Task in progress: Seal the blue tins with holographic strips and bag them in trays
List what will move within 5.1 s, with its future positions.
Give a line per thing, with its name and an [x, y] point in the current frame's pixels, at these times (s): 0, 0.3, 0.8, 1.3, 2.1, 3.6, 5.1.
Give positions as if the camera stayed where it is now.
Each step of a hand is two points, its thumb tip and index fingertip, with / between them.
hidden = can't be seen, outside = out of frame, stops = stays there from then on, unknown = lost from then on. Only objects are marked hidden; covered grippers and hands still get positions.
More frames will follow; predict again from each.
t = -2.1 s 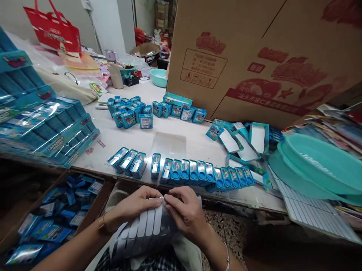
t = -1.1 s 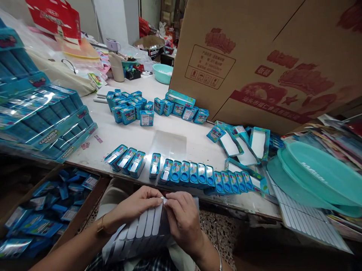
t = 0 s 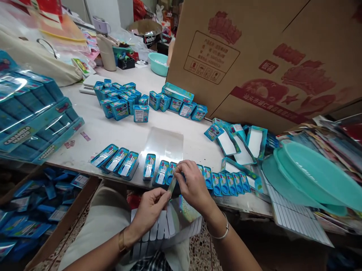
holographic sticker sheet: [165, 228] [167, 223] [164, 224] [166, 239] [178, 238] [185, 232] [177, 242]
holographic seal strip: [172, 186] [171, 179] stops
holographic seal strip: hidden hidden hidden hidden [193, 237] [182, 178] [183, 179]
left hand: [173, 191]/[168, 204] [171, 188]/[168, 197] [169, 190]/[170, 195] [181, 223]/[176, 232] [179, 209]/[179, 199] [184, 186]/[183, 194] [196, 213]/[202, 213]
right hand: [177, 172]/[176, 176] [174, 169]/[173, 171] [184, 177]/[179, 169] [185, 219]/[180, 212] [208, 225]/[203, 232] [183, 168]/[179, 159] [210, 219]/[205, 220]

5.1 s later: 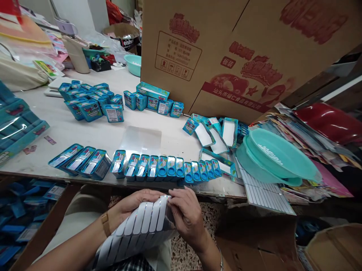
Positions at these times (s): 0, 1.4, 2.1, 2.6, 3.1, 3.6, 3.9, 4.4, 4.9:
holographic sticker sheet: [139, 230] [159, 232] [161, 215] [162, 218] [155, 227] [159, 228] [160, 223] [164, 218] [165, 227]
holographic seal strip: hidden [168, 196] [163, 171] stops
left hand: [160, 200]/[168, 200] [163, 217]/[172, 201] [166, 177]/[167, 192] [164, 177]/[167, 183] [167, 206]/[168, 209] [178, 201]/[175, 212] [179, 200]/[174, 212] [182, 195]/[173, 204] [173, 205]/[177, 192]
right hand: [174, 204]/[168, 205] [176, 184]/[177, 191] [165, 161]/[163, 163] [163, 157]/[160, 156] [185, 212]/[179, 199] [183, 205]/[178, 203] [184, 206]/[177, 200] [185, 197]/[184, 203] [189, 183]/[191, 189]

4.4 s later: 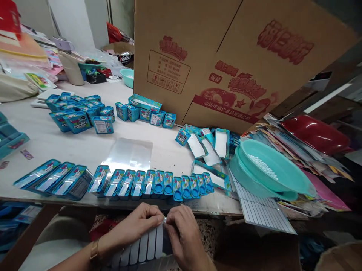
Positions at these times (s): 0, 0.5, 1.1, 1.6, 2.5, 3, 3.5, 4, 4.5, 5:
holographic sticker sheet: [144, 250] [148, 260] [158, 251] [155, 249] [146, 260] [146, 261] [155, 250] [158, 239] [156, 246] [156, 262]
holographic seal strip: hidden [167, 214] [159, 191] [158, 187] stops
holographic seal strip: hidden hidden hidden hidden hidden [175, 227] [171, 200] [169, 189] stops
left hand: [167, 219]/[156, 230] [159, 230]/[165, 213] [160, 196]/[163, 213] [159, 194]/[160, 211] [168, 227]/[169, 241] [166, 217]/[168, 216] [174, 209]/[172, 218] [172, 197]/[166, 211] [167, 198]/[166, 214] [179, 225]/[189, 226]
right hand: [171, 221]/[169, 228] [175, 205]/[176, 212] [162, 179]/[162, 181] [159, 177]/[158, 171] [177, 233]/[170, 229] [184, 226]/[178, 231] [173, 184]/[173, 188] [169, 179]/[169, 181] [176, 173]/[172, 167] [188, 225]/[183, 221]

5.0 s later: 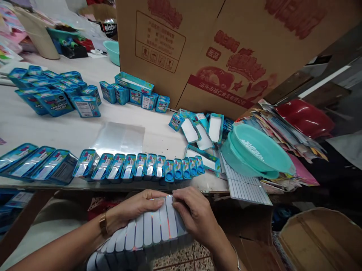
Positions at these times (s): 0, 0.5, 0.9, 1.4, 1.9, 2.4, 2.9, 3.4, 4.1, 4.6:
holographic sticker sheet: [144, 235] [146, 236] [145, 230] [156, 231] [158, 224] [156, 227] [149, 235] [149, 234] [166, 228] [169, 216]
holographic seal strip: hidden hidden [178, 195] [171, 189] [169, 177] stops
holographic seal strip: hidden hidden hidden hidden hidden hidden hidden hidden [180, 183] [179, 174]
left hand: [167, 203]/[177, 204] [168, 202]/[175, 204] [166, 199]/[167, 201] [177, 203]/[182, 203] [173, 183]/[177, 196] [175, 192]/[176, 193] [169, 212]/[181, 202] [168, 208]/[180, 196] [184, 191]/[185, 207] [183, 180]/[185, 194]
right hand: [176, 203]/[172, 199] [182, 207]/[175, 201] [185, 198]/[182, 204] [176, 172]/[177, 178] [171, 166]/[169, 168] [173, 162]/[166, 156] [189, 206]/[185, 205] [194, 204]/[190, 207] [184, 171]/[185, 176] [179, 165]/[179, 167]

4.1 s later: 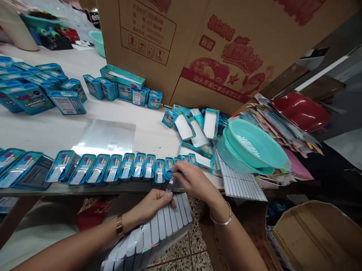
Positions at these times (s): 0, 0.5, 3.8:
holographic sticker sheet: [153, 235] [158, 221] hidden
holographic seal strip: [170, 185] [170, 175] hidden
left hand: [174, 193]/[176, 211] [174, 181]/[177, 196] unknown
right hand: [174, 172]/[175, 177] [170, 165]/[169, 167] [258, 175]/[254, 175]

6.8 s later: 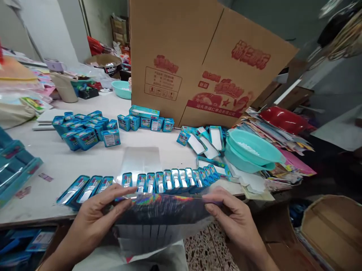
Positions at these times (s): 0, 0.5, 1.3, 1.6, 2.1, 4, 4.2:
holographic sticker sheet: [164, 222] [165, 222] [146, 249] [162, 244] [167, 221] [164, 221] [152, 225]
left hand: [130, 202]/[134, 190] [129, 198]/[131, 206] [168, 207]/[169, 220] [168, 221]/[166, 230] [164, 219]/[166, 227] [146, 194]/[152, 183] [146, 194]/[148, 184]
right hand: [208, 205]/[203, 196] [198, 199]/[195, 204] [178, 209]/[174, 206] [176, 213]/[176, 218] [181, 205]/[182, 210] [165, 203]/[159, 191] [155, 207]/[148, 198]

